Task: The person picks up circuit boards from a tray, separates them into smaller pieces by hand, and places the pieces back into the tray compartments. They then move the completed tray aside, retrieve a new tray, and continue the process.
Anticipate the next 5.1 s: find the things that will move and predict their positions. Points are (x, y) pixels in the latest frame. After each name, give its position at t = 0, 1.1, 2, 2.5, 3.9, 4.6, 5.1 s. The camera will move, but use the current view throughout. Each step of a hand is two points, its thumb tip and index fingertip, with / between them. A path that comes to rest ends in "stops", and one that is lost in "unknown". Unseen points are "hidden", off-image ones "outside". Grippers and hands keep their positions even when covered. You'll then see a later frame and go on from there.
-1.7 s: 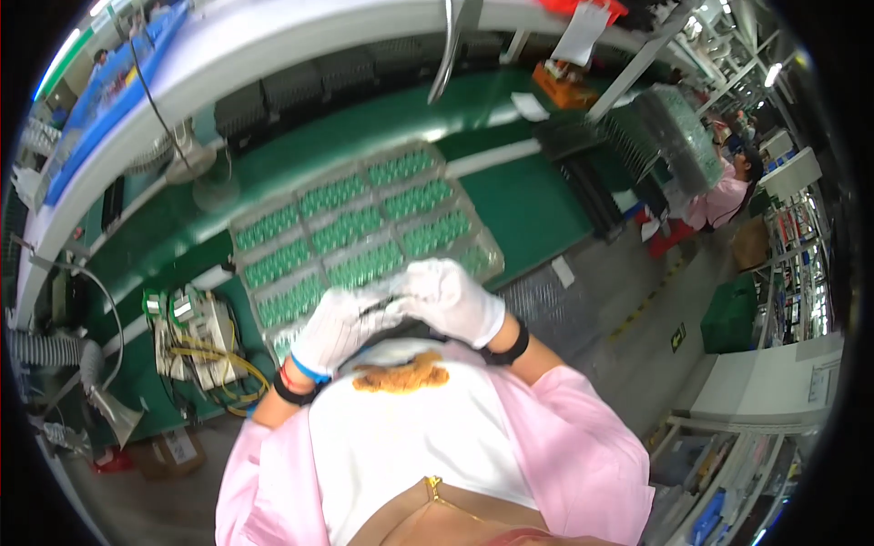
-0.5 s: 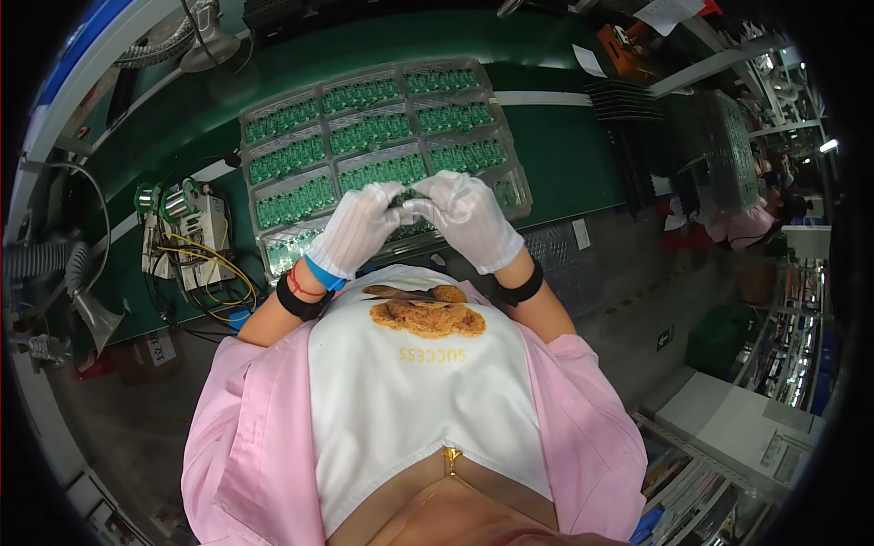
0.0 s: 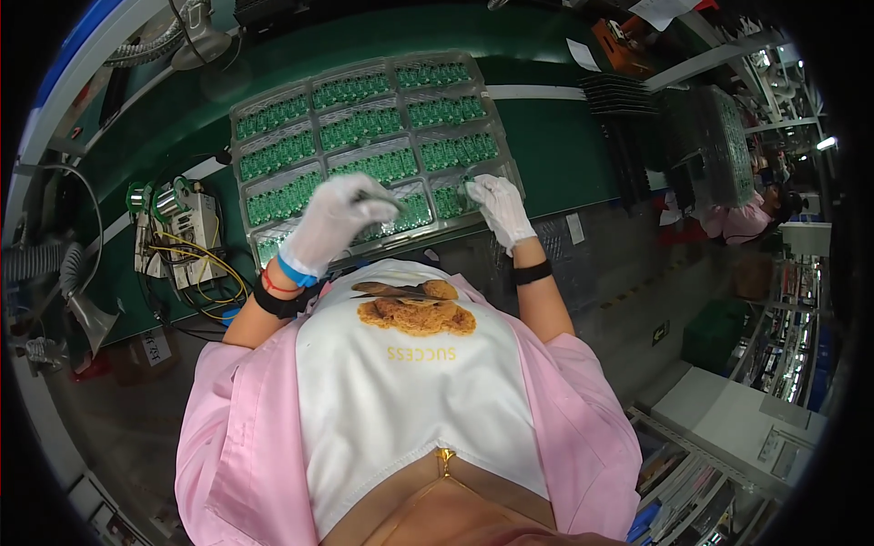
green circuit board strip: (382, 205) (413, 189) (399, 207) (416, 225) (437, 200) (440, 201) (482, 221)
left hand: (390, 217)/(383, 202) (408, 202)/(411, 165) (402, 215)/(388, 190) (424, 240)/(417, 223) (436, 223)/(432, 204) (446, 212)/(430, 182) (477, 226)/(470, 216)
right hand: (464, 203)/(464, 198) (427, 186)/(426, 179) (473, 190)/(483, 186) (442, 205)/(442, 213) (497, 182)/(494, 185) (459, 196)/(463, 187) (493, 225)/(493, 215)

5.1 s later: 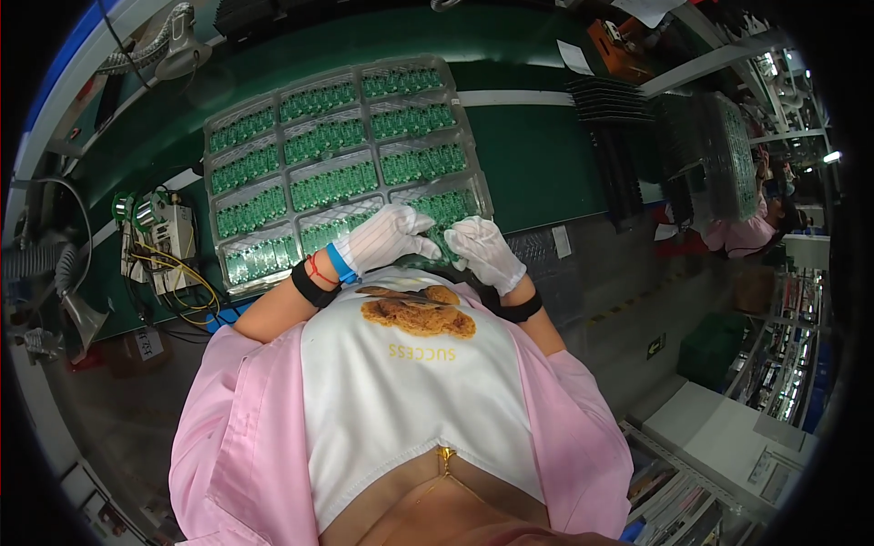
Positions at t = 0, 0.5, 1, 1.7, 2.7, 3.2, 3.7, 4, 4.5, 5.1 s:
green circuit board strip: (434, 243) (335, 241) (277, 295) (355, 370) (266, 386) (193, 404) (164, 345) (184, 276) (257, 239) (300, 215)
clear plastic tray with white label: (544, 273) (544, 273) (544, 273) (528, 316) (613, 344) (337, 155) (352, 149) (346, 158) (346, 153) (341, 161)
left hand: (429, 248)/(423, 237) (339, 237)/(333, 233) (271, 268)/(270, 273) (355, 350)/(352, 348) (231, 380)/(236, 368) (168, 403)/(174, 391) (142, 339)/(150, 332) (173, 268)/(175, 264) (239, 221)/(243, 226) (287, 192)/(294, 180)
right hand: (447, 247)/(447, 237) (466, 199)/(477, 193) (512, 333)/(512, 338) (500, 381)/(496, 387) (600, 459)/(614, 451) (521, 239)/(514, 231) (497, 191)/(500, 187) (496, 203)/(523, 193) (480, 197)/(489, 178) (316, 205)/(318, 196)

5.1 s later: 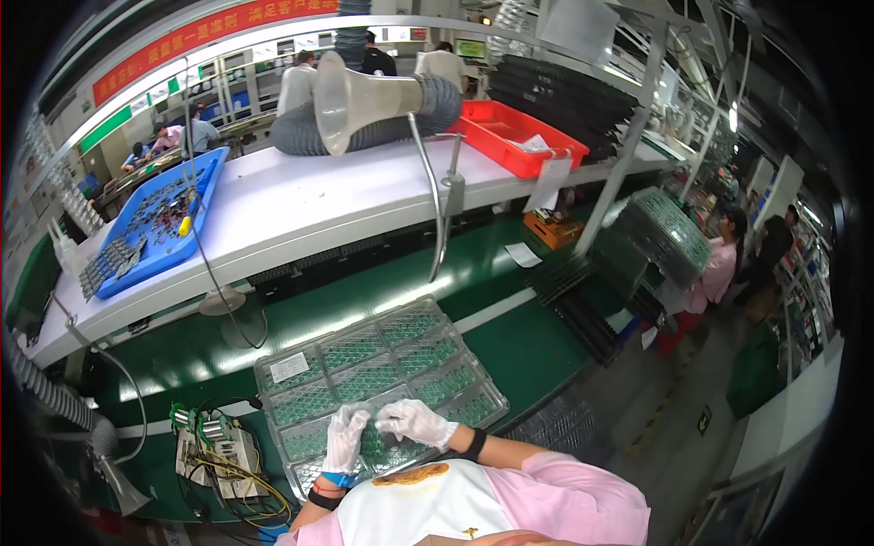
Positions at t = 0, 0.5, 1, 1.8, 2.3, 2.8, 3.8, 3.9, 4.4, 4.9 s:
green circuit board strip: (371, 431) (351, 422) (375, 430) (345, 433) (367, 424) (376, 427) (381, 421) (381, 418) (361, 422) (360, 411)
left hand: (359, 416)/(361, 409) (337, 425)/(338, 404) (368, 446)/(373, 439) (342, 437)/(332, 428) (369, 421)/(361, 409) (370, 430)/(371, 426) (373, 416)/(366, 413) (376, 413)/(369, 411) (352, 416)/(351, 416) (351, 410)/(349, 408)
right hand: (383, 422)/(380, 418) (366, 418)/(370, 407) (384, 425)/(387, 424) (379, 335)/(385, 324) (370, 421)/(374, 413) (391, 390)/(386, 399) (383, 415)/(392, 412) (384, 411)/(393, 409) (403, 322)/(406, 314) (380, 349)/(381, 346)

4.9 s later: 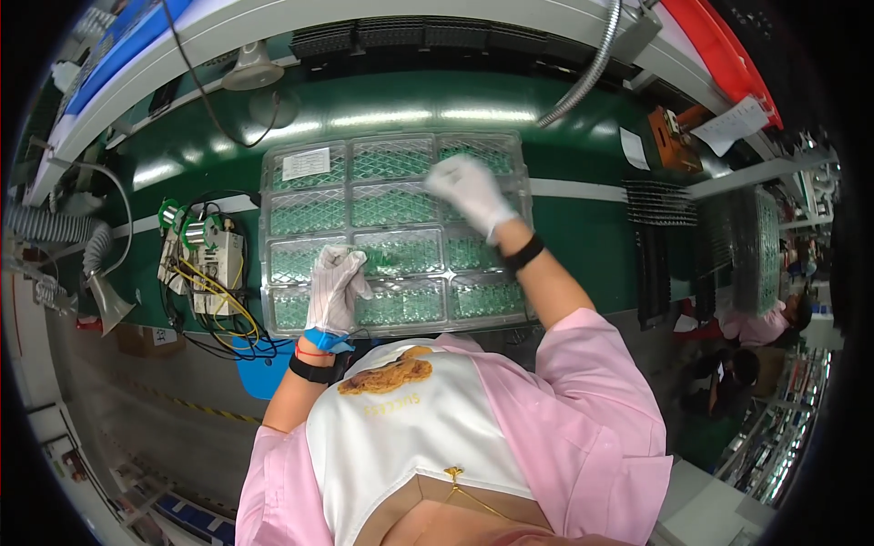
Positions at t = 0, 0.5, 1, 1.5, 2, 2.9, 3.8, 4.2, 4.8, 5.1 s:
green circuit board strip: hidden hidden hidden hidden hidden (661, 221) (471, 269) (450, 272) (430, 237) (417, 246)
green circuit board strip: hidden hidden hidden hidden hidden (662, 208) (521, 260) (502, 266) (587, 248) (574, 263)
left hand: (358, 257)/(357, 250) (316, 251)/(332, 229) (312, 280)/(317, 270) (367, 282)/(372, 273) (394, 304)/(389, 293) (427, 291)/(423, 282) (507, 264)/(508, 239) (479, 272)/(488, 240) (426, 221)/(432, 216) (405, 239)/(408, 226)
right hand: (432, 184)/(435, 179) (493, 150)/(503, 151) (482, 239)/(482, 226) (505, 476)/(508, 453) (684, 229)/(697, 247) (668, 216)/(664, 217) (526, 281)/(524, 243) (490, 296)/(487, 270) (589, 244)/(588, 239) (581, 263)/(599, 259)

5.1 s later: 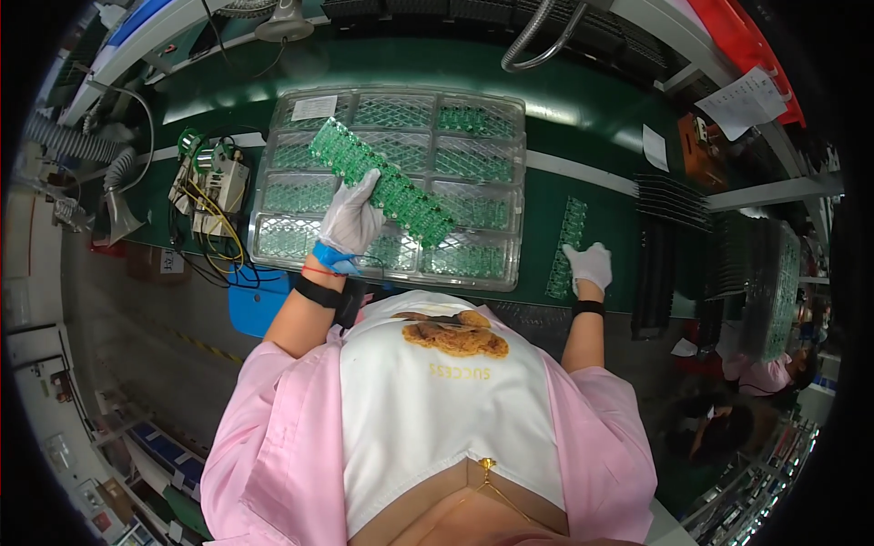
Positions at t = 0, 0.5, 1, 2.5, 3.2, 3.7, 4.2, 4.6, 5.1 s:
green circuit board strip: (382, 183) (388, 179) (380, 246) (380, 195) (405, 185) (372, 191) (356, 173) (322, 187) (300, 184)
left hand: (371, 173)/(377, 162) (364, 197)/(366, 194) (375, 270)/(384, 245) (387, 203)/(382, 187) (396, 181)/(390, 179) (372, 166)/(370, 158) (360, 178)/(353, 151) (314, 196)/(313, 185) (302, 181)/(297, 171)
right hand: (574, 248)/(595, 250) (436, 226)/(451, 204) (401, 261)/(401, 258) (482, 109)/(481, 116) (417, 176)/(428, 176) (526, 125)/(534, 126) (361, 167)/(366, 160) (337, 117)/(341, 128) (365, 107)/(382, 99)

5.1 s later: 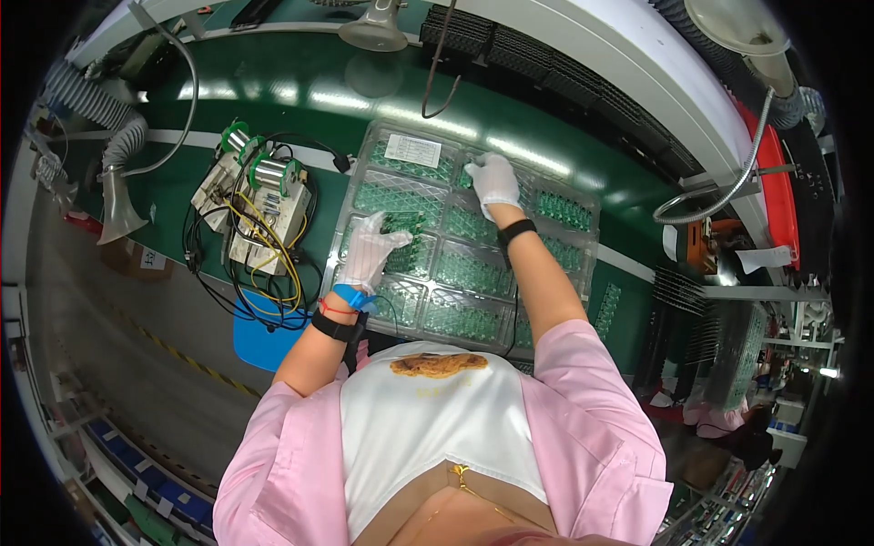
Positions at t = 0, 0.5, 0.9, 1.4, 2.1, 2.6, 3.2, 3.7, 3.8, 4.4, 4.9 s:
green circuit board strip: (404, 243) (437, 250) (420, 242) (419, 237) (425, 248) (448, 254) (440, 235) (445, 246) (439, 238) (444, 230) (466, 219)
left hand: (412, 242)/(399, 226) (426, 266)/(431, 259) (425, 238)/(424, 219) (417, 237)/(405, 234) (423, 241)/(412, 223) (436, 260)/(436, 245) (443, 243)/(427, 207) (450, 260)/(446, 249) (445, 240)/(441, 234) (446, 230)/(437, 208) (463, 196)/(467, 201)
right hand: (469, 168)/(483, 163) (443, 241)/(448, 234) (481, 175)/(493, 170) (434, 212)/(442, 196) (484, 175)/(497, 172) (441, 238)/(451, 231) (495, 177)/(510, 176) (477, 223)/(471, 229) (498, 180)/(495, 187) (458, 212)/(462, 210) (501, 190)/(496, 197)

